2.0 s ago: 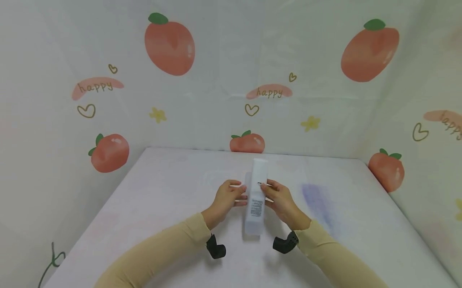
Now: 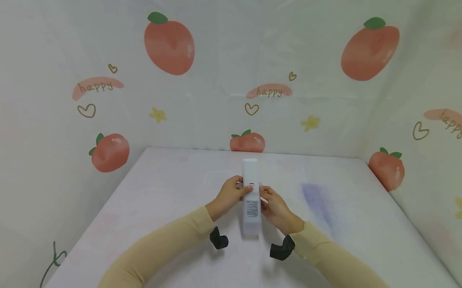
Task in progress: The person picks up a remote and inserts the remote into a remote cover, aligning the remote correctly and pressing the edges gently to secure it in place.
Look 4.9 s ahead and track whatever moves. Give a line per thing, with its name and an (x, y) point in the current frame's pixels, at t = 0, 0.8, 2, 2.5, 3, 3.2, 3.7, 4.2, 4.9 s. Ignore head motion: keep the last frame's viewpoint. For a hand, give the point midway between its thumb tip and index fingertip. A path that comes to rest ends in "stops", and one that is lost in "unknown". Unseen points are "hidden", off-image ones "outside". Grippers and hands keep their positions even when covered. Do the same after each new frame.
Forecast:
right hand: (259, 189) (256, 184) (253, 187) (257, 179) (256, 184) (259, 186) (258, 178) (254, 179) (256, 184)

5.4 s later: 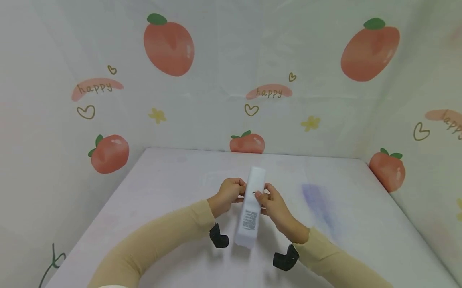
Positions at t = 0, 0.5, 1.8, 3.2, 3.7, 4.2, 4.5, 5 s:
white remote in translucent cover: (251, 206) (255, 198) (250, 195) (248, 206) (251, 199) (248, 197) (248, 198) (255, 201)
right hand: (254, 191) (255, 182) (257, 177) (250, 190) (250, 184) (250, 188) (254, 189) (258, 187)

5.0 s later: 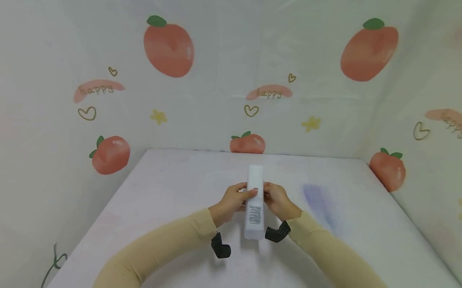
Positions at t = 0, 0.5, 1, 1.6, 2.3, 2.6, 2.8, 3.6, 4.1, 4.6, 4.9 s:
left hand: (254, 189) (254, 185) (250, 191) (244, 190) (251, 188) (253, 192) (251, 191) (250, 194) (246, 190) stops

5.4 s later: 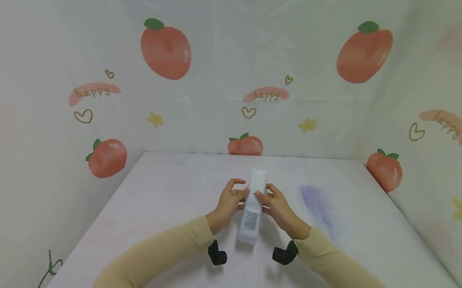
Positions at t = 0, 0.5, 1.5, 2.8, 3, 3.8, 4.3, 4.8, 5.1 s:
white remote in translucent cover: (253, 206) (249, 203) (250, 208) (247, 210) (247, 211) (246, 197) (253, 200) (249, 202) (250, 202)

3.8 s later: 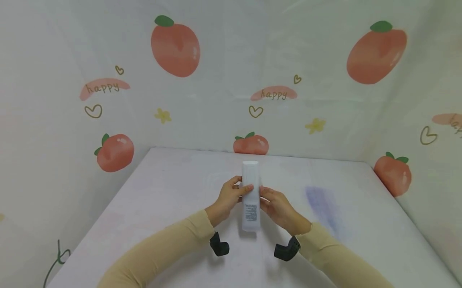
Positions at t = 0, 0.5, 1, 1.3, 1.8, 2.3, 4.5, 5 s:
white remote in translucent cover: (251, 196) (258, 199) stops

